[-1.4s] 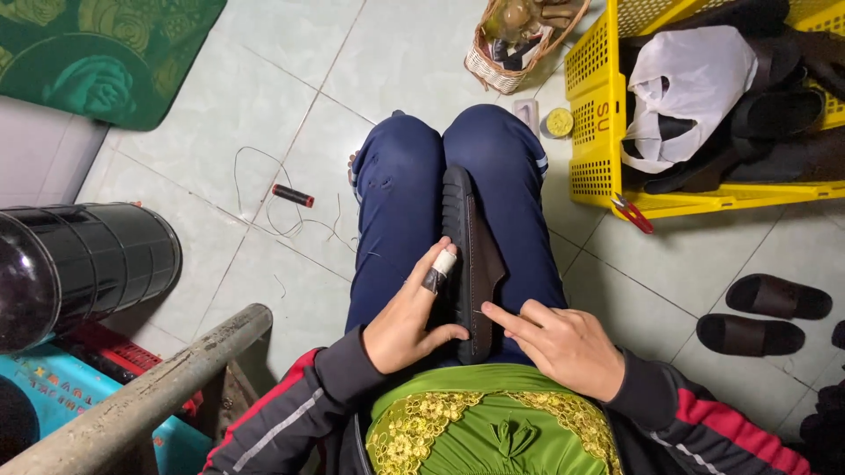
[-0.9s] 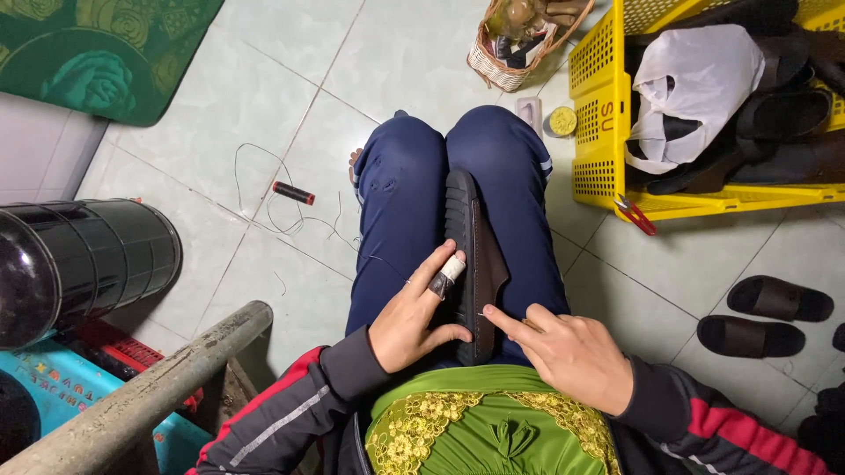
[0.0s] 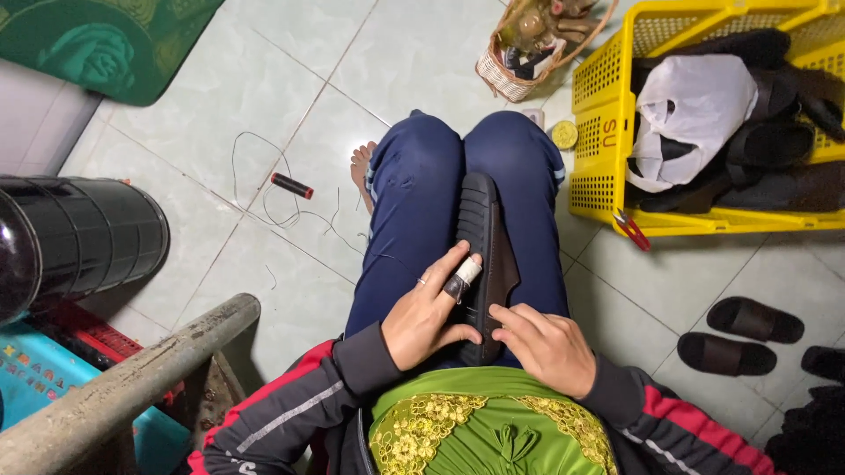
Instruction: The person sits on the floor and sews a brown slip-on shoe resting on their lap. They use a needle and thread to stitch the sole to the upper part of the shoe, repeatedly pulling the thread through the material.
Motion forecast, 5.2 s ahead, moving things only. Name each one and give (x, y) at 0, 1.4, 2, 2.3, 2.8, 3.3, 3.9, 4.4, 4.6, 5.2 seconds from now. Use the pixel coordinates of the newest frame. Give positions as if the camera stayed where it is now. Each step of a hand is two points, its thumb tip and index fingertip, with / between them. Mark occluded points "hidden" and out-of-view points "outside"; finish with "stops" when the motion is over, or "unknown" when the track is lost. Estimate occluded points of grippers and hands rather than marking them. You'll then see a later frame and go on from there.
wooden-handled sewing awl: hidden (546, 344) (540, 333) (542, 324) (517, 331) (637, 320) (548, 354) (529, 325) stops
dark sewing thread: (387, 256) (455, 328) (505, 324) (510, 312) (475, 322) (533, 315) (497, 328) (462, 270) (448, 274) (398, 249)
left hand: (482, 341)/(477, 259) (435, 344)/(446, 294) (489, 351)/(503, 323) (505, 344)/(516, 330) (488, 349)/(491, 336) (459, 333)/(439, 325) (452, 259)/(485, 262) (433, 203)/(425, 229) (422, 263)/(446, 212) (480, 329)/(478, 253)
right hand: (501, 335)/(496, 309) (549, 357)/(508, 335) (529, 340)/(527, 328) (532, 330)/(532, 319) (525, 337)/(523, 328) (639, 308)/(670, 246) (523, 356)/(511, 346) (523, 341)/(509, 311) (520, 336)/(501, 304) (535, 336)/(498, 301)

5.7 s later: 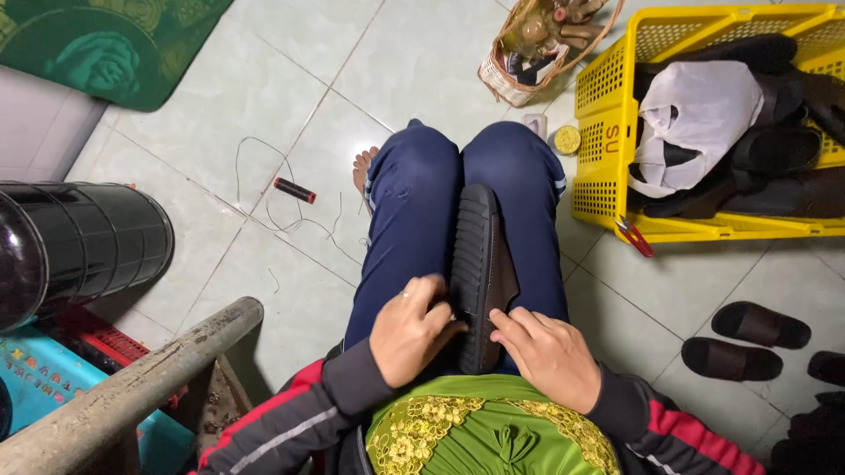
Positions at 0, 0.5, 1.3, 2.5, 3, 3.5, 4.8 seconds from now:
wooden-handled sewing awl: hidden hidden (525, 331) (545, 357) (525, 326) (525, 326) hidden
dark sewing thread: (452, 317) (463, 318) (502, 325) (491, 327) (422, 269) (388, 259) (457, 332)
left hand: (460, 325)/(446, 316) (463, 339)/(463, 307) (480, 357)/(494, 330) (457, 248)/(484, 258) (367, 244)/(384, 208) (473, 343)/(469, 261) (449, 330)/(464, 319)
right hand: (499, 336)/(496, 309) (494, 339)/(492, 317) (532, 341)/(527, 327) (519, 356)/(506, 344) (524, 339)/(497, 310) (528, 334)/(491, 308) (495, 332)/(493, 308)

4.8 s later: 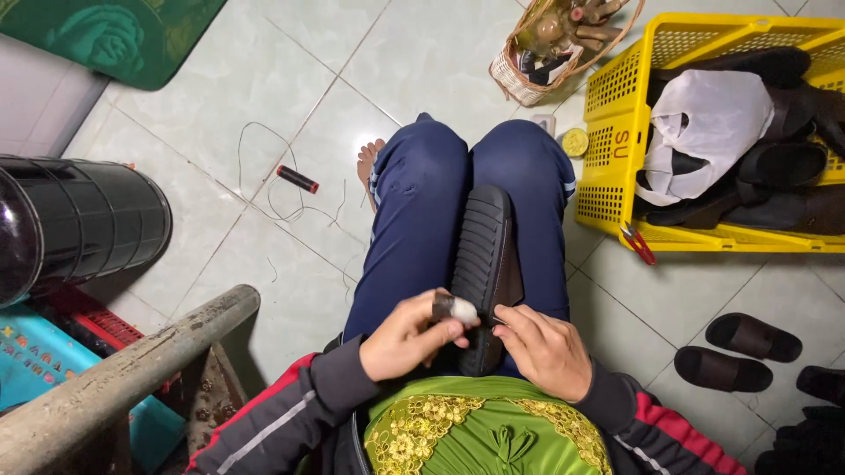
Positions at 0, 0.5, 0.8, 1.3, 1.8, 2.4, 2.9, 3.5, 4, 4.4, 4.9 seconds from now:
wooden-handled sewing awl: hidden hidden (534, 335) (518, 333) (738, 368) (550, 360) (547, 321) (538, 321) hidden hidden hidden
dark sewing thread: (465, 330) (496, 322) (470, 317) (498, 327) (553, 329) (502, 326) (436, 255) (387, 250) (387, 250) (462, 319) (473, 307)
left hand: (457, 328)/(472, 318) (458, 322)/(466, 294) (433, 337)/(453, 300) (488, 348)/(491, 336) (489, 336)/(458, 309) (464, 282)/(494, 294) (392, 209)/(392, 173) (479, 339)/(482, 252) (475, 334)/(483, 255) (464, 330)/(451, 321) (462, 322)/(468, 289)
right hand: (501, 331)/(501, 308) (570, 342)/(535, 306) (530, 357)/(507, 329) (530, 342)/(527, 335) (795, 362)/(813, 306) (529, 359)/(517, 336) (531, 349)/(518, 319) (529, 329)/(504, 300) (513, 329)/(501, 299) (503, 326)/(507, 304) (507, 326)/(505, 302)

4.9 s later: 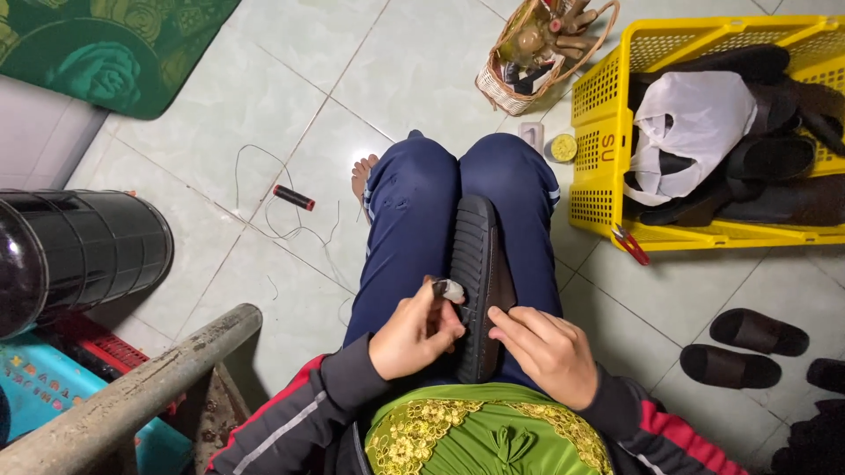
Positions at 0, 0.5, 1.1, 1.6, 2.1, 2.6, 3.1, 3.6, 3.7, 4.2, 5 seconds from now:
wooden-handled sewing awl: hidden (551, 340) (517, 327) (727, 325) (544, 356) (531, 332) (531, 321) hidden hidden hidden (538, 343)
dark sewing thread: (462, 317) (460, 328) (495, 321) (543, 312) (494, 329) (453, 278) (382, 254) (382, 254) (382, 254) (460, 329) (453, 327)
left hand: (455, 332)/(459, 299) (435, 347)/(445, 300) (486, 350)/(491, 335) (467, 338)/(449, 308) (451, 301)/(475, 311) (415, 213)/(425, 232) (470, 333)/(465, 253) (471, 329)/(470, 254) (472, 331)/(472, 256) (450, 327)/(462, 318) (434, 345)/(441, 297)
right hand: (498, 334)/(495, 311) (547, 350)/(510, 325) (527, 334)/(524, 323) (779, 308)/(757, 269) (524, 357)/(512, 342) (523, 343)/(506, 313) (522, 330)/(494, 303) (495, 323)/(490, 297) (489, 322)/(490, 298) (492, 336)/(494, 309) (537, 353)/(502, 327)

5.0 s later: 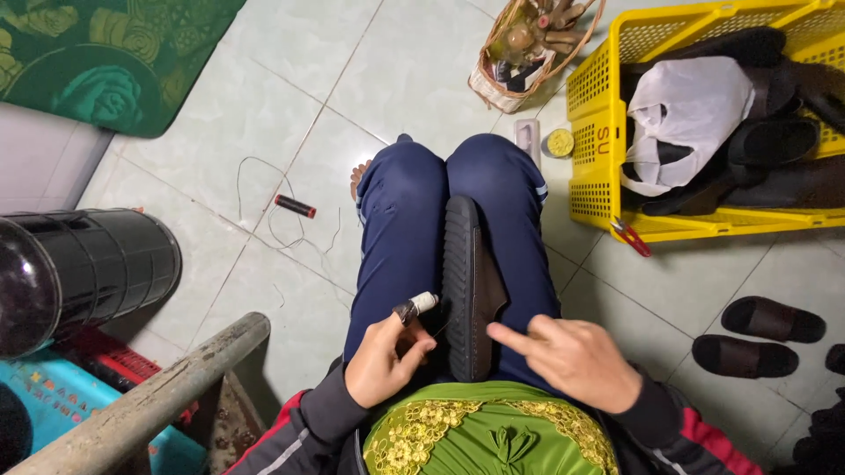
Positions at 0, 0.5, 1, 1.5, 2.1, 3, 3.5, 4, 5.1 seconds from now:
brown slip-on sandal with black sole: (471, 289) (470, 286) (470, 285) (476, 286) (476, 286) (466, 287) (491, 281) stops
wooden-handled sewing awl: (531, 336) (505, 320) (578, 302) (539, 340) (521, 314) hidden hidden hidden (553, 351)
dark sewing thread: (445, 326) (484, 316) (518, 303) (486, 319) (426, 270) (371, 257) (454, 335) (452, 313) (457, 309)
left hand: (428, 345)/(431, 297) (478, 345)/(482, 324) (451, 323)/(419, 312) (443, 261)/(479, 267) (377, 243)/(387, 204) (462, 328)/(456, 248) (436, 352)/(456, 332) (451, 332)/(452, 281) (521, 172)/(508, 159)
right hand: (531, 346)/(494, 323) (515, 329)/(512, 315) (575, 313)/(564, 268) (515, 343)/(505, 333) (516, 324)/(494, 296) (488, 314)/(479, 291) (492, 322)/(485, 296) (488, 327)/(477, 304) (578, 367)/(563, 349)

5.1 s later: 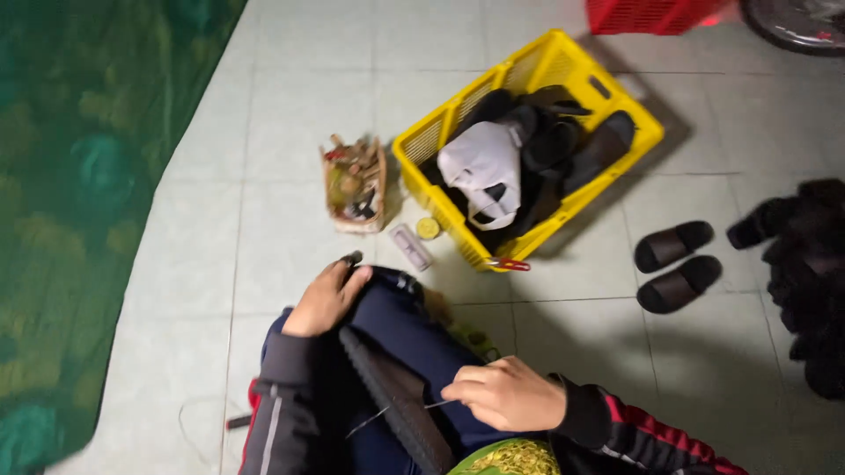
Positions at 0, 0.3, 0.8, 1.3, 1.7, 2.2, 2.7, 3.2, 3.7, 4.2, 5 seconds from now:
wooden-handled sewing awl: (446, 401) (459, 398) (428, 361) stops
left hand: (365, 277)/(357, 271) (378, 273)/(363, 264) (343, 273)/(338, 254) (345, 277)/(337, 265) (344, 277)/(329, 283) (347, 278)/(335, 265) (346, 278)/(330, 284) (349, 278)/(334, 281) (350, 277)/(333, 284) stops
right hand: (472, 402)/(451, 395) (452, 408)/(447, 408) (411, 370)/(406, 362) stops

